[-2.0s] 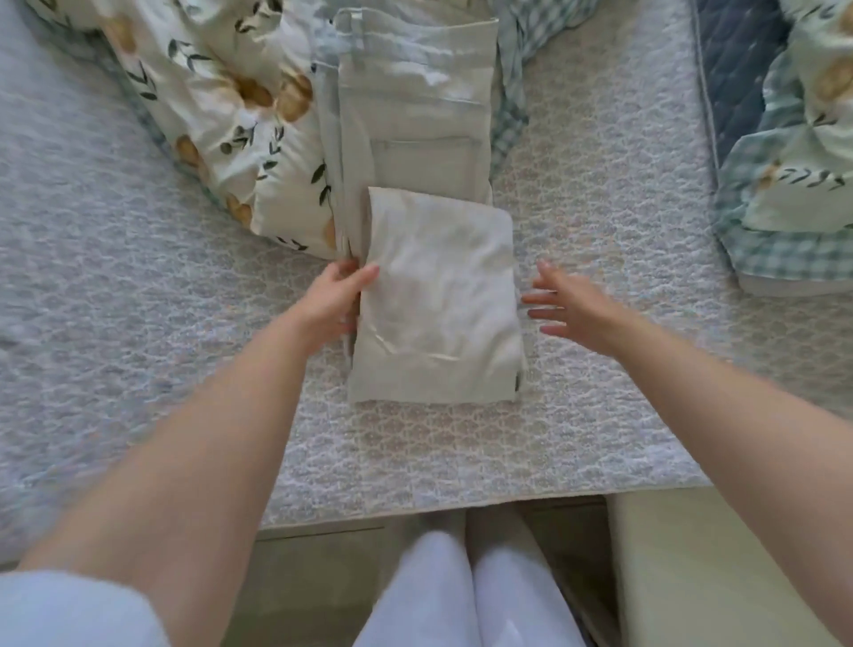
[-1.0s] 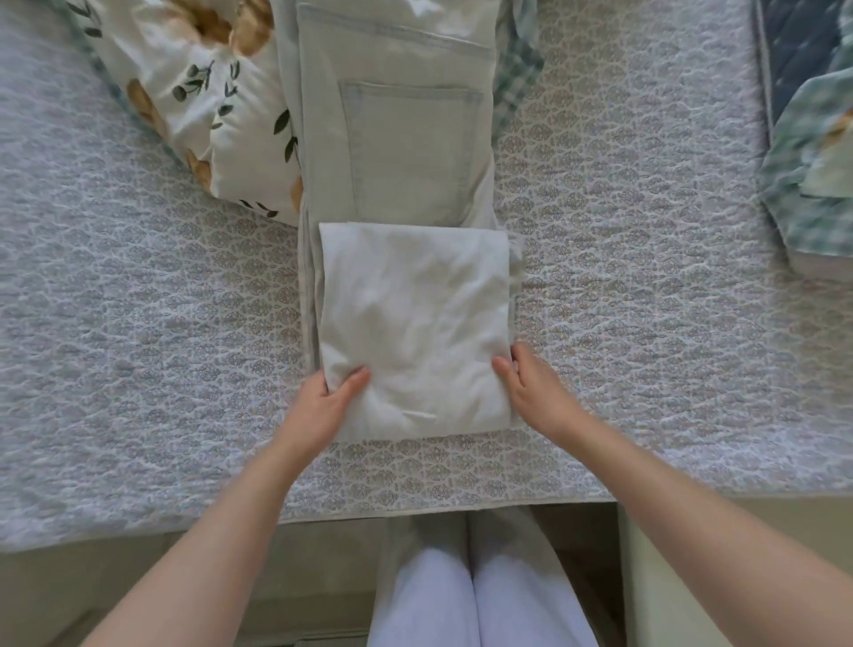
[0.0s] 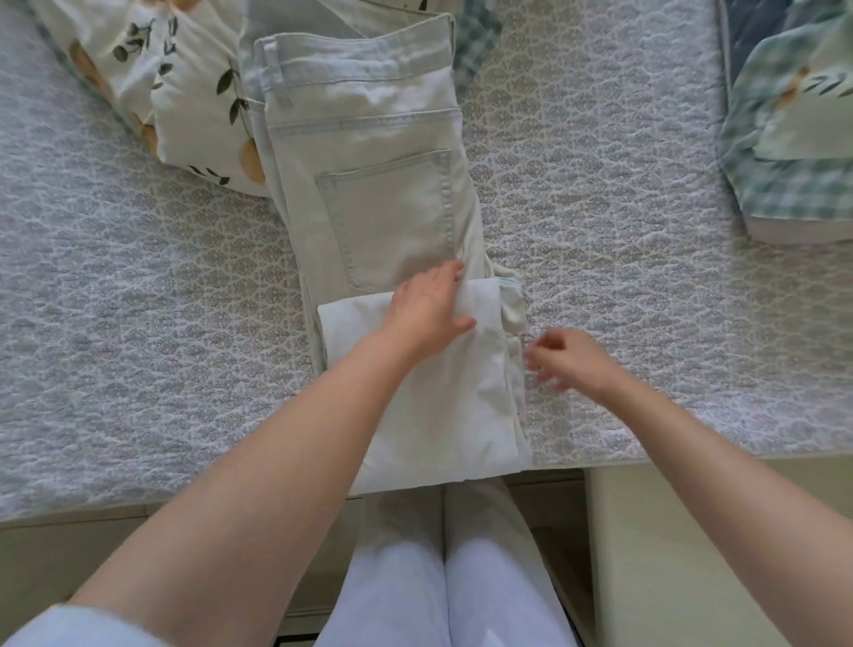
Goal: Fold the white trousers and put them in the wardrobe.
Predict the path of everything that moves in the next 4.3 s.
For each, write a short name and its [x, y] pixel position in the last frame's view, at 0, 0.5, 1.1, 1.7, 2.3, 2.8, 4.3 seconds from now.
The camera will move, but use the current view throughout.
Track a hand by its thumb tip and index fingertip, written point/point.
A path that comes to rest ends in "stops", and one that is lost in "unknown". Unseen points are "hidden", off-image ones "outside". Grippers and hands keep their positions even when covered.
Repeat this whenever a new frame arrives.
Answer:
white trousers: [397, 264] [397, 262] [388, 263] [393, 259] [390, 259] [391, 257] [434, 309]
left hand: [469, 320]/[455, 266] [426, 370]/[435, 356] [438, 333]/[423, 331] [450, 274]/[436, 273] [335, 337]/[376, 322] [333, 326]/[379, 308] [356, 384]/[377, 399]
right hand: [524, 353]/[528, 358] [489, 289]/[496, 294] [446, 310]/[451, 315] [499, 287]/[493, 284] [508, 299]/[441, 301] [486, 296]/[432, 295] [541, 328]/[525, 355]

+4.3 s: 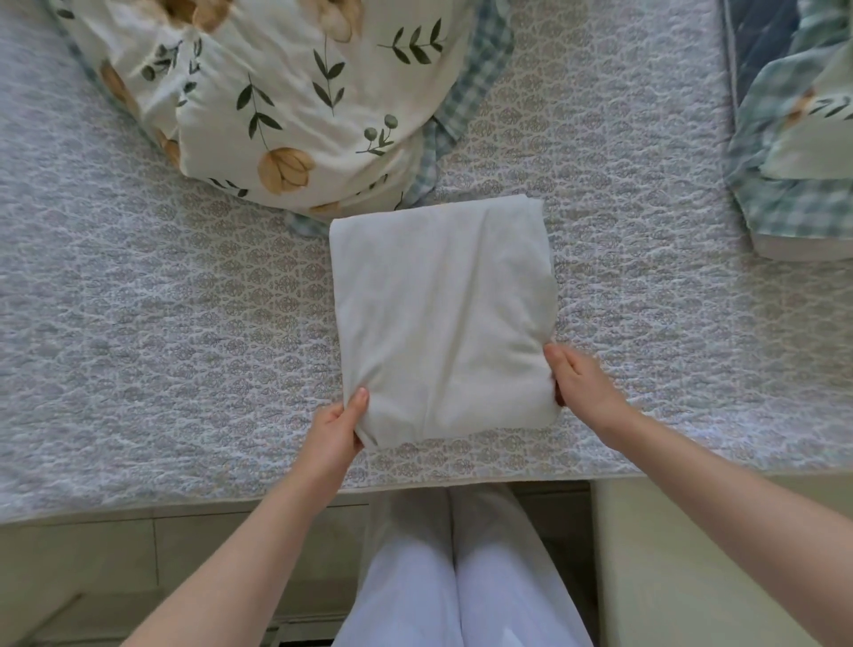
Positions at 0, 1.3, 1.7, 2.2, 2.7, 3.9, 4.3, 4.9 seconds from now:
white trousers: [444, 320] [449, 336] [447, 338] [462, 339] [579, 316] hidden hidden hidden
left hand: [367, 393]/[387, 408] [339, 260]/[337, 289] [368, 332]/[361, 345] [396, 330]/[387, 330] [476, 265]/[449, 263] unknown
right hand: [549, 341]/[533, 367] [522, 212]/[528, 234] [559, 263]/[534, 289] [528, 296]/[520, 306] [731, 289]/[681, 296] unknown

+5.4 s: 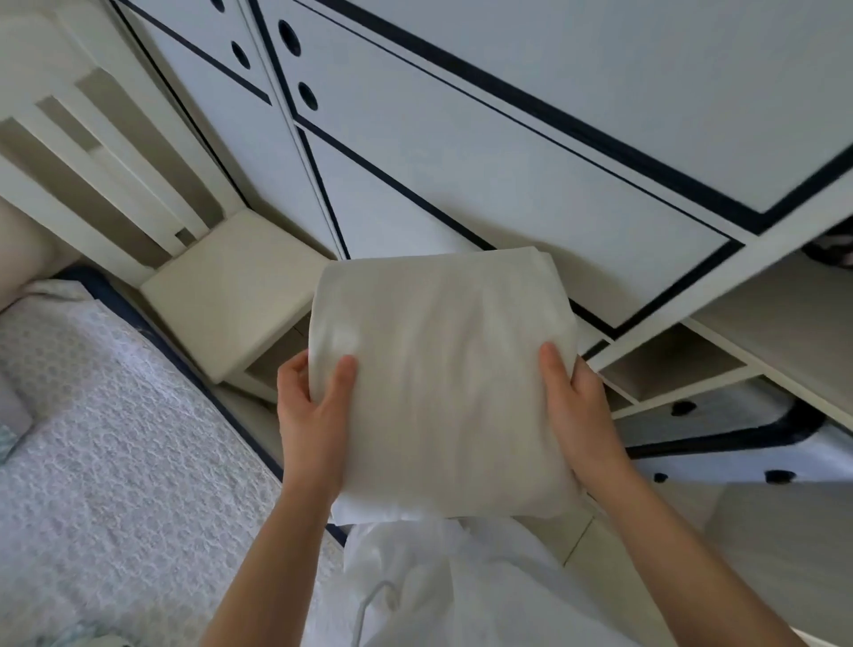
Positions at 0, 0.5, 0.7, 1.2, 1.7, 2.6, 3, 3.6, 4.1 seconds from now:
white trousers: [446, 387] [532, 450] [523, 459] [619, 545] outside outside outside outside outside
left hand: [346, 355]/[322, 349] [449, 416]/[404, 365] [448, 420]/[411, 374] [534, 517]/[490, 465] outside/[844, 629] outside outside outside outside
right hand: [543, 341]/[528, 347] [632, 432]/[670, 376] [629, 440]/[652, 388] [727, 525]/[748, 466] outside outside outside outside outside

